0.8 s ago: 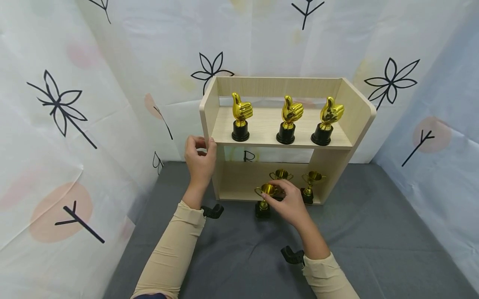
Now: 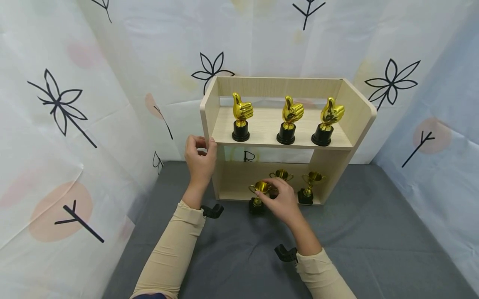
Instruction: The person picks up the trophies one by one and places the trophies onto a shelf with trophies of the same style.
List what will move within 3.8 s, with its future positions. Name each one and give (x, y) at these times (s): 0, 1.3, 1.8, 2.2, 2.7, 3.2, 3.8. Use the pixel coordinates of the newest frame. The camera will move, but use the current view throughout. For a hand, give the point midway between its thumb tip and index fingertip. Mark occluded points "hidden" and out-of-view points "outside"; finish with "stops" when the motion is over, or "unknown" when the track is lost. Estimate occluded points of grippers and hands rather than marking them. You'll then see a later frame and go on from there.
small gold cup trophy with black base: (259, 198) (252, 194) (250, 190) (250, 189) (249, 188) stops
right hand: (258, 188) (250, 185) (248, 181) (248, 180) (246, 178) stops

